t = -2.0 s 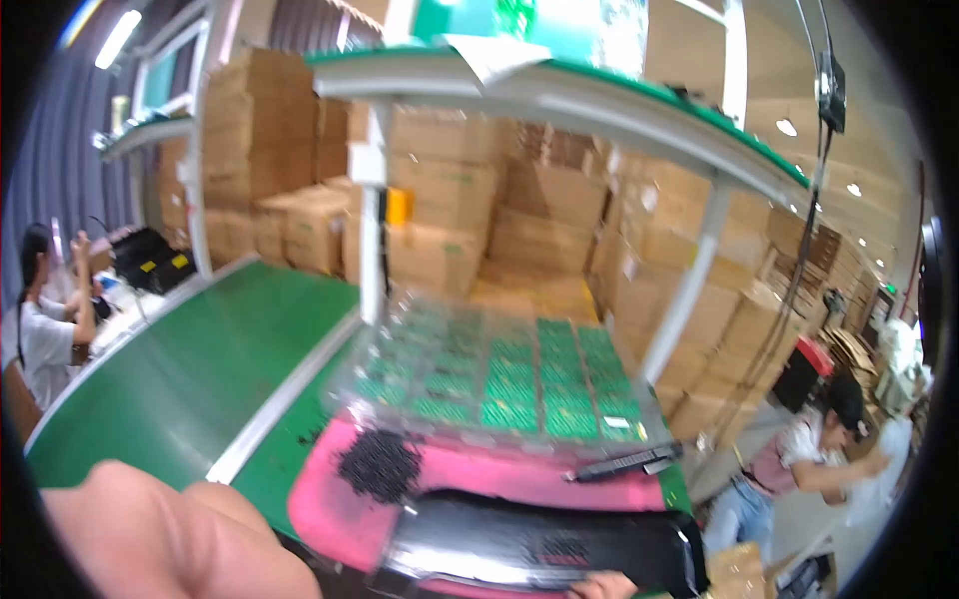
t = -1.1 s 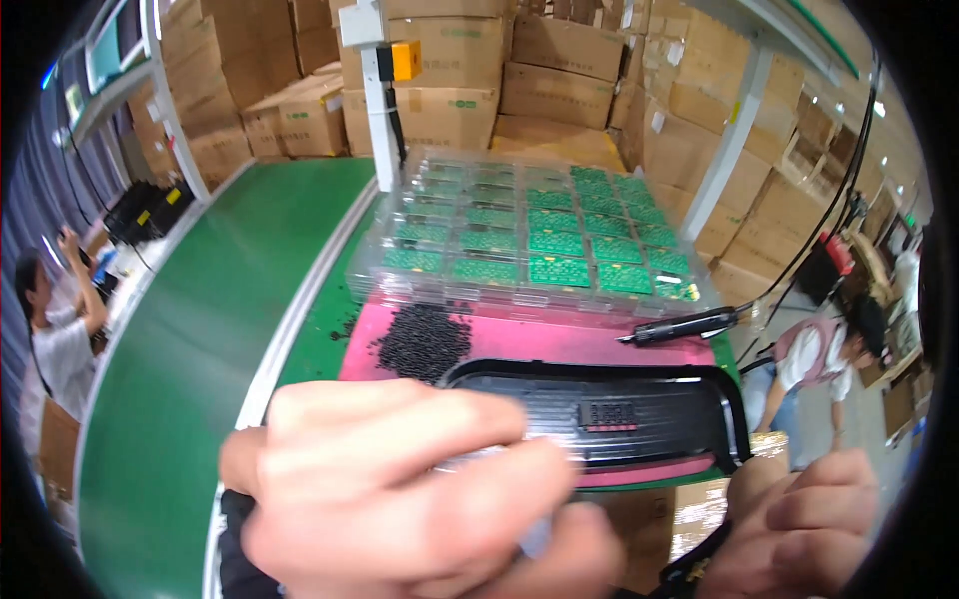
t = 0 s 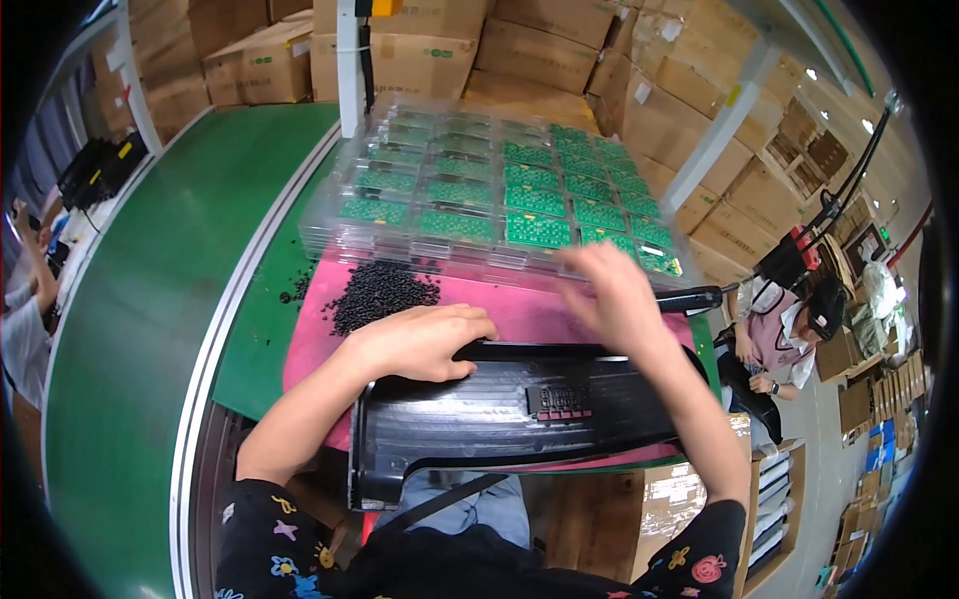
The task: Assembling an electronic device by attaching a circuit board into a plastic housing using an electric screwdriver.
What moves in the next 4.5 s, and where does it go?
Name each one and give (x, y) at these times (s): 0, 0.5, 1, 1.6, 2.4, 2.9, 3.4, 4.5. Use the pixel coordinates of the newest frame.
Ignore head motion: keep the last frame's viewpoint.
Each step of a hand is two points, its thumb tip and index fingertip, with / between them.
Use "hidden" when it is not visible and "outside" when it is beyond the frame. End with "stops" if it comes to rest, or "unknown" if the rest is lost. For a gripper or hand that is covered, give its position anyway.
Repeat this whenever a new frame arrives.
black plastic housing: (524, 407) (527, 418) (540, 423) (540, 423) (540, 423) (540, 423) (545, 418) (547, 416)
green circuit board: (538, 231) (530, 213) (615, 345) (600, 395) (581, 406) (591, 400) stops
black electric screwdriver: (682, 301) (682, 301) (682, 301) (682, 301) (682, 301) (682, 301) (666, 314) (701, 368)
left hand: (465, 364)/(485, 334) (448, 363)/(486, 347) (514, 380)/(544, 314) (551, 425)/(567, 373) (525, 434)/(555, 387) (526, 433)/(557, 369) (539, 418)/(552, 359) (571, 419)/(576, 395)
right hand: (560, 294)/(559, 264) (547, 245)/(530, 179) (608, 367)/(642, 296) (615, 424)/(630, 377) (599, 438)/(613, 394) (647, 377)/(669, 329) (647, 300)/(661, 300) (790, 367)/(733, 308)

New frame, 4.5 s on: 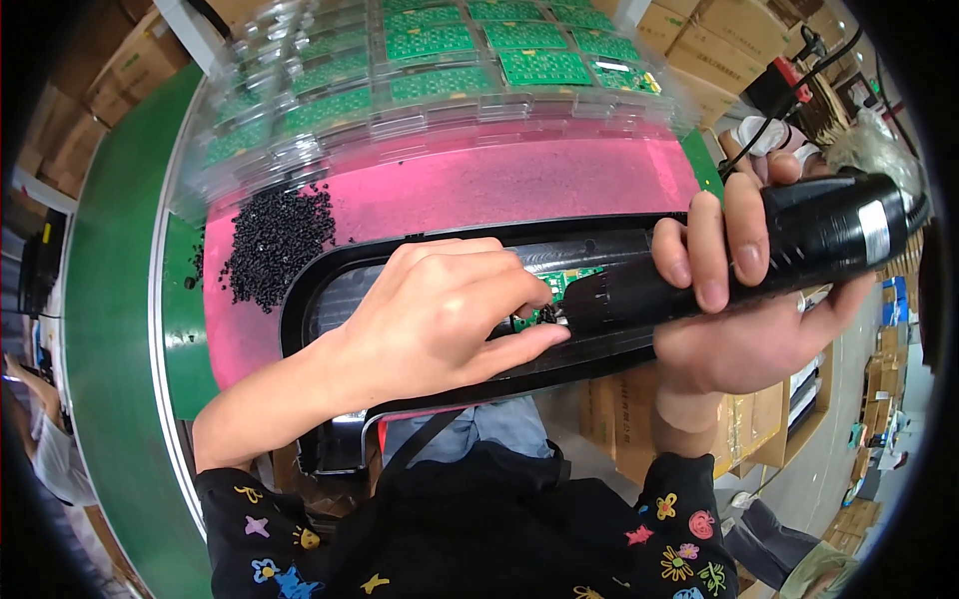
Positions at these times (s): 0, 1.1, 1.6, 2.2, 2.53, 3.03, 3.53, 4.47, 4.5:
black electric screwdriver: (734, 255) (800, 241) (824, 302) (724, 306) (739, 299) (730, 228) (706, 217) (691, 302) (689, 302)
left hand: (536, 334)/(532, 300) (440, 301)/(449, 274) (512, 314)/(518, 296) (533, 310)/(535, 293) (530, 352)/(536, 315) (498, 381)/(507, 369) (500, 347)/(514, 325) (525, 309)/(527, 288) (525, 309)/(528, 287)
right hand: (872, 261)/(776, 139) (816, 346)/(723, 202) (851, 337)/(797, 230) (868, 354)/(824, 251) (871, 376)/(827, 241) (845, 290)/(727, 172) (804, 249)/(686, 175) (858, 413)/(831, 260) (857, 413)/(830, 257)

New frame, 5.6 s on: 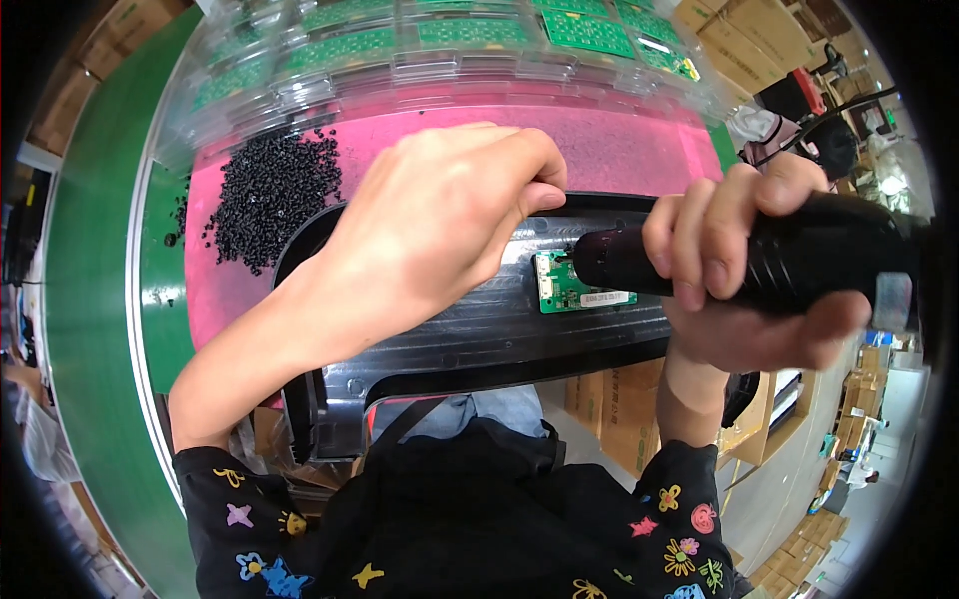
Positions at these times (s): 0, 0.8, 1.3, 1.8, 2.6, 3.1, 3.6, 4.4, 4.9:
black electric screwdriver: (749, 258) (718, 179) (752, 274) (750, 306) (712, 327) (744, 342) (793, 294) (777, 279) (753, 211)
left hand: (536, 196)/(540, 180) (528, 207)/(520, 174) (545, 270)/(549, 243) (532, 269)/(543, 253) (538, 240)/(527, 231) (538, 291)/(548, 271) (517, 269)/(547, 236) (507, 258)/(545, 245) (414, 219)/(439, 179)
right hand: (867, 366)/(780, 183) (724, 212)/(620, 134) (909, 342)/(862, 213) (885, 398)/(829, 241) (711, 470)/(654, 276) (848, 496)/(860, 314) (860, 341)/(795, 232) (841, 342)/(779, 243) (802, 165)/(778, 157)

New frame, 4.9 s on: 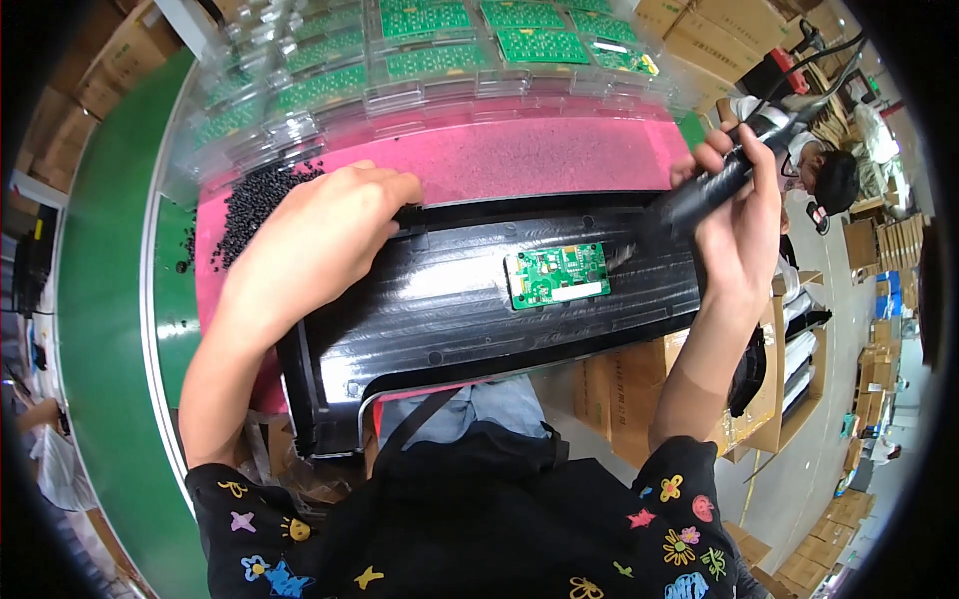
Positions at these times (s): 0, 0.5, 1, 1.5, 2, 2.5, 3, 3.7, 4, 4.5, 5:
black plastic housing: (502, 295) (521, 326) (57, 424) (106, 437) (141, 511) stops
green circuit board: (557, 276) (567, 326) (165, 459) (110, 467) (149, 537) stops
black electric screwdriver: (712, 187) (673, 138) stops
black plastic housing: hidden (822, 255) (822, 255) (822, 255) (751, 362) (827, 328) (556, 333) (510, 326) (509, 296) stops
green circuit board: (541, 46) (541, 46) (541, 46) (541, 46) (541, 46) (541, 46) (541, 46) (553, 30) (573, 166) (533, 281) (532, 275)
left hand: (391, 234)/(409, 197) (296, 330)/(296, 308) (101, 486)/(87, 450) (116, 457)/(114, 448) (142, 430)/(125, 399) (299, 305)/(313, 272) (444, 274)/(442, 236) (402, 271)/(393, 205) (490, 268)/(483, 137) (484, 319)/(494, 257) (483, 318)/(492, 254)

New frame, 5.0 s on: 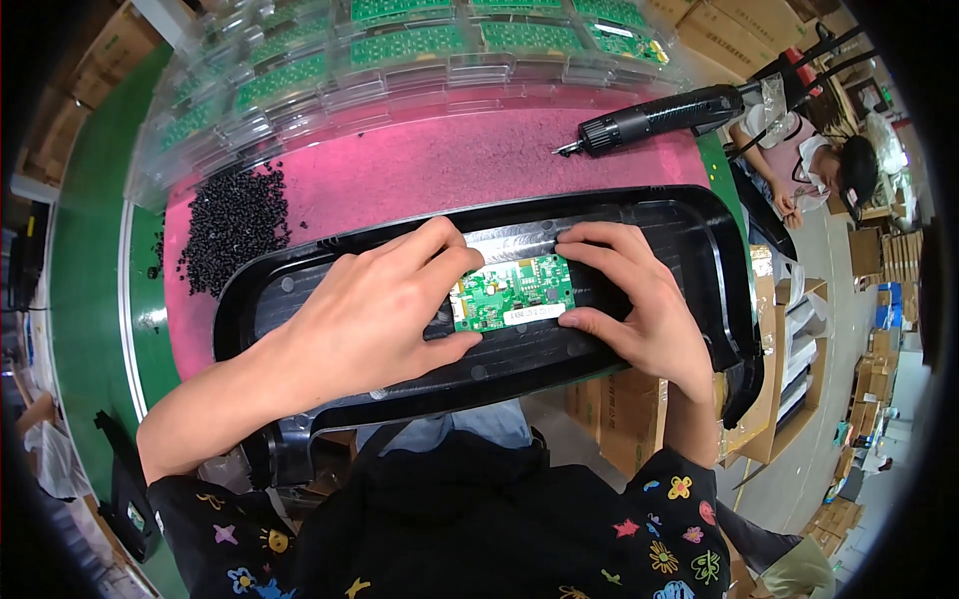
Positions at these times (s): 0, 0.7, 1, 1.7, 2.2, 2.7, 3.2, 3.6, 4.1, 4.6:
black electric screwdriver: (656, 118) (656, 118) (673, 99) (724, 320) (730, 378) (701, 428) (754, 284) (735, 227) (702, 184) (660, 337)
black plastic housing: (487, 307) (482, 314) (463, 315) stops
left hand: (456, 338)/(468, 268) (453, 334)/(464, 254) (460, 304)/(465, 258) (483, 390)/(489, 355) (470, 337)/(475, 320) (464, 329)/(465, 305) (454, 311)/(446, 296) (455, 342)/(456, 322) (441, 336)/(432, 320) (461, 316)/(456, 297)
right hand: (571, 322)/(567, 251) (709, 142)/(726, 90) (711, 67)/(746, 57) (908, 334)/(855, 263) (884, 446)/(860, 340) (816, 553)/(848, 427) (882, 425)/(826, 237) (850, 270)/(720, 167) (797, 215)/(669, 151) (897, 396)/(838, 257)

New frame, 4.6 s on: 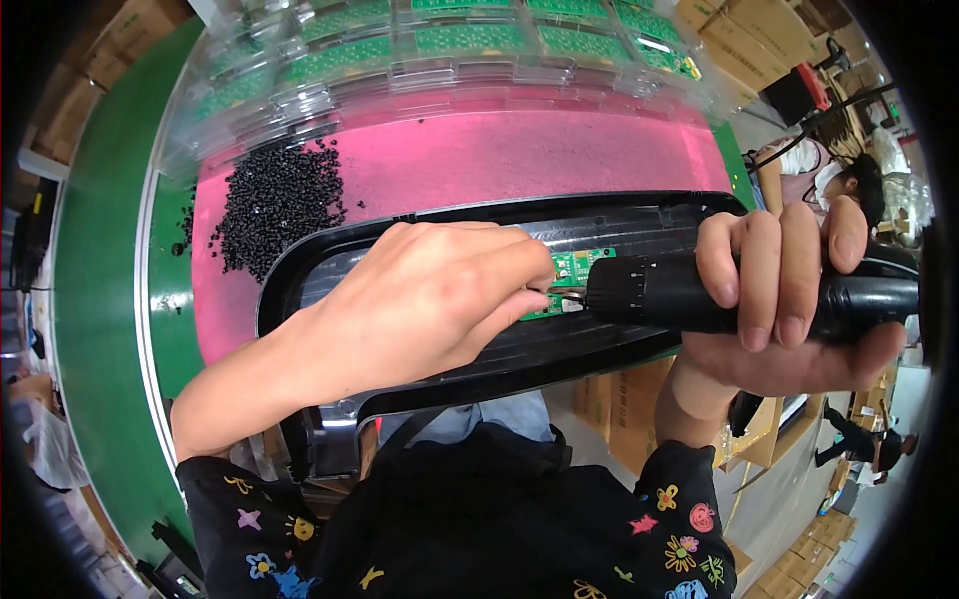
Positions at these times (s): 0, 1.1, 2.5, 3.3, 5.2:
black electric screwdriver: (749, 297) (734, 238) (771, 268) (815, 371) (740, 363)
left hand: (523, 301)/(520, 282) (510, 256)/(511, 237) (492, 284)/(498, 266) (517, 311)/(529, 293) (522, 319)/(519, 287)
right hand: (899, 351)/(852, 247) (851, 268)/(713, 157) (833, 333)/(763, 219) (857, 494)/(852, 374) (856, 508)/(850, 340)

